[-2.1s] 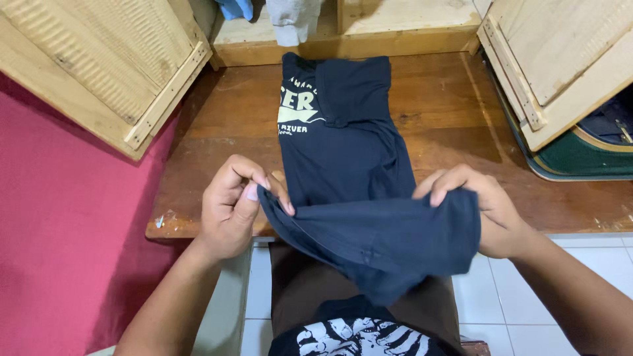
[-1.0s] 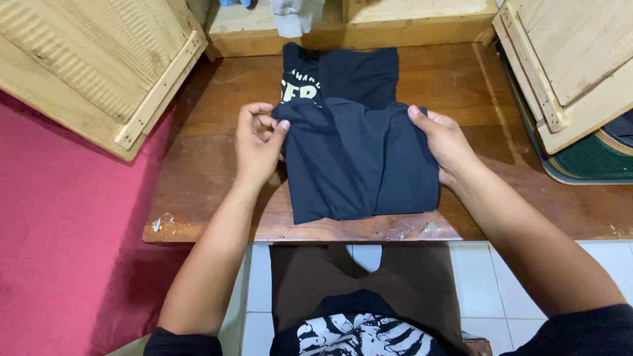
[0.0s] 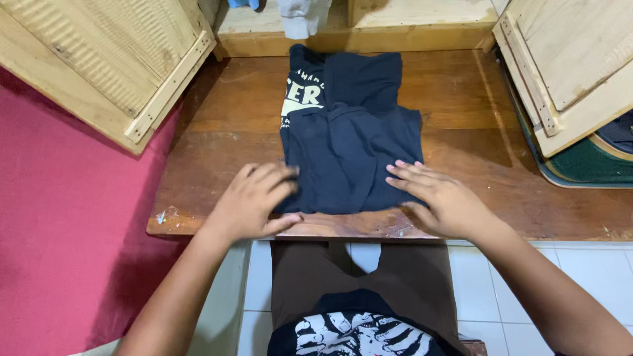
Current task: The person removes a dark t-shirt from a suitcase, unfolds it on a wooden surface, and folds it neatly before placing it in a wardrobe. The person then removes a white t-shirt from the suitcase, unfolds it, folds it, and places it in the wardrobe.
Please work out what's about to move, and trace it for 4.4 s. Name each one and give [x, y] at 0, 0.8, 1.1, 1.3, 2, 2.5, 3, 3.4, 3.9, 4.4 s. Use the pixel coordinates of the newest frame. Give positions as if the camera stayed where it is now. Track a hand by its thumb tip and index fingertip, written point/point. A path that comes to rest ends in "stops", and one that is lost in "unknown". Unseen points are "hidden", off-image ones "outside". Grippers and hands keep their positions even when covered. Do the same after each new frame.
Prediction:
dark navy printed t-shirt: [349, 136] [364, 145] [357, 130] [354, 131] [354, 128] [351, 131] [353, 132] [354, 132] [356, 125] [367, 92]
left hand: [294, 213]/[288, 191] [292, 118]/[293, 120] [298, 77]/[298, 80] [302, 101]/[286, 88] [361, 135]/[356, 100] [327, 120]/[314, 90] [331, 124]/[294, 118] [318, 113]/[304, 103] [317, 101]/[311, 92] [327, 63]/[323, 59]
right hand: [407, 205]/[390, 179] [438, 120]/[421, 127] [408, 74]/[395, 88] [397, 112]/[414, 90] [358, 154]/[367, 107] [372, 131]/[387, 97] [373, 129]/[415, 127] [388, 122]/[411, 111] [398, 102]/[402, 102] [412, 59]/[409, 62]

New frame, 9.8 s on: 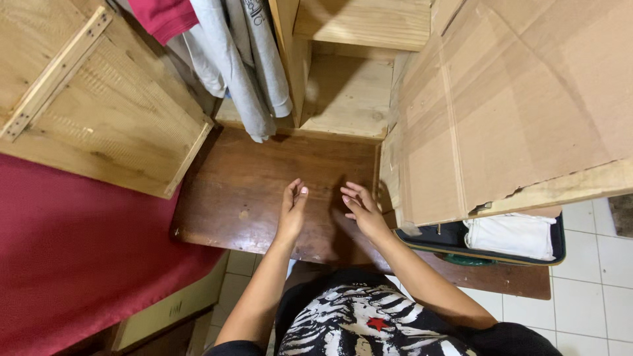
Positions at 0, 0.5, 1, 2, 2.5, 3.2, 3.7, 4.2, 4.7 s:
white t-shirt with dog print: [509, 235] [509, 235] [509, 235] [509, 235] [511, 246] [518, 252] [464, 278] [412, 277] [352, 234]
left hand: [303, 189]/[299, 180] [311, 194]/[307, 183] [356, 214]/[347, 203] [504, 261]/[501, 260] [519, 251]/[505, 239] [511, 251]/[506, 233] [484, 260]/[481, 264] [428, 286]/[426, 292] [361, 240]/[356, 216]
right hand: [348, 198]/[348, 184] [356, 209]/[356, 194] [403, 247]/[394, 232] [568, 250]/[578, 243] [576, 256]/[592, 245] [591, 268]/[597, 251] [534, 280]/[522, 268] [491, 303]/[473, 276] [403, 258]/[392, 250]

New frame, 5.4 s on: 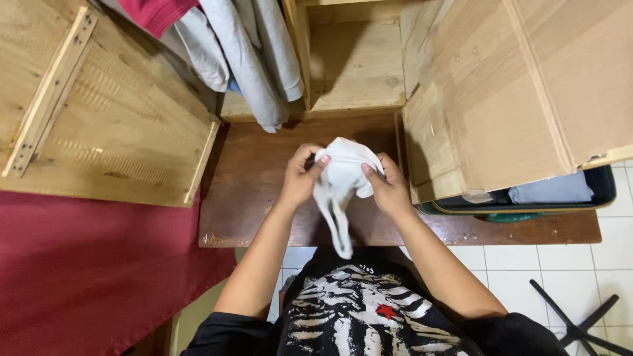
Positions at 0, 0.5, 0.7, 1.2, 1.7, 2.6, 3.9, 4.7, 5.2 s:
white t-shirt with dog print: [342, 178] [323, 188] [316, 170] [279, 143] [251, 111] [276, 194] [282, 190] [290, 185] [295, 189]
left hand: [329, 161]/[327, 158] [315, 173]/[304, 154] [291, 176]/[287, 169] [222, 164]/[212, 157] [143, 155]/[128, 147] [227, 260]/[232, 252] [233, 178]/[227, 175] [237, 163]/[232, 175] [273, 166]/[266, 157]
right hand: [362, 167]/[362, 166] [366, 142]/[361, 138] [375, 120]/[373, 113] [361, 63]/[359, 55] [380, 73]/[385, 61] [372, 260]/[369, 255] [335, 158]/[341, 147] [336, 157]/[346, 151] [318, 167]/[320, 162]

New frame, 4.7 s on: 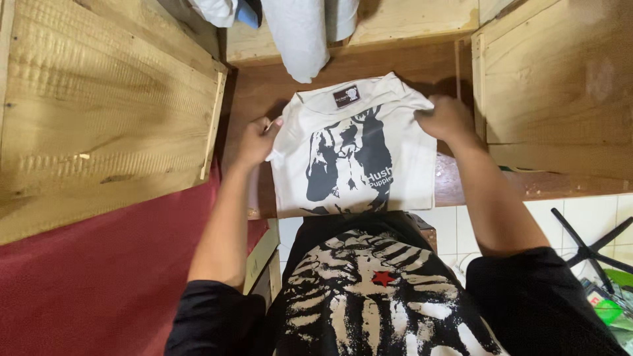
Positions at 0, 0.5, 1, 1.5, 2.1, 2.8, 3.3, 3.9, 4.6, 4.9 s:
white t-shirt with dog print: [351, 150] [360, 156] [354, 163] [365, 169] [376, 182] [413, 191] [412, 189] [416, 173] [389, 143] [370, 106]
left hand: [281, 121]/[273, 137] [337, 127]/[327, 115] [323, 150]/[329, 131] [348, 157]/[348, 146] [380, 166]/[388, 159] [458, 177]/[456, 160] [460, 167]/[449, 150] [401, 188]/[387, 165] [284, 200]/[256, 182] [239, 167]/[220, 151]
right hand: [414, 113]/[425, 105] [388, 126]/[390, 119] [366, 125]/[357, 110] [406, 123]/[402, 131] [429, 153]/[430, 151] [455, 152]/[444, 150] [461, 149]/[446, 151] [509, 110]/[502, 107] outside outside

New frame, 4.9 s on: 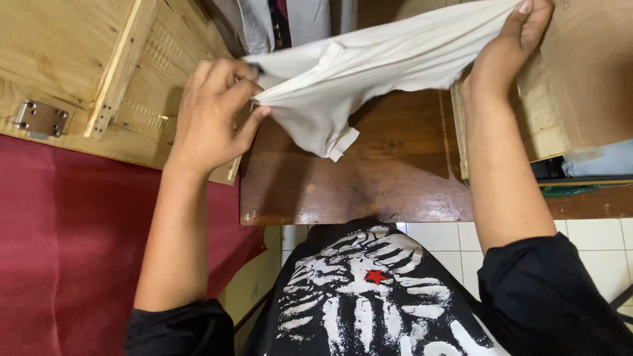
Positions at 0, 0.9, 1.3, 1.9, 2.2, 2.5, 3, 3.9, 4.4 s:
white t-shirt with dog print: [351, 77] [414, 253] [432, 254] [358, 136] [355, 124] [354, 128] [355, 138] [358, 154] [360, 160]
left hand: [267, 110]/[256, 97] [268, 293]/[266, 287] [283, 220]/[285, 213] [307, 95]/[307, 96] [298, 79]/[299, 80] [304, 87]/[304, 85] [335, 114]/[331, 108] [335, 133]/[330, 125] [367, 223]/[356, 225]

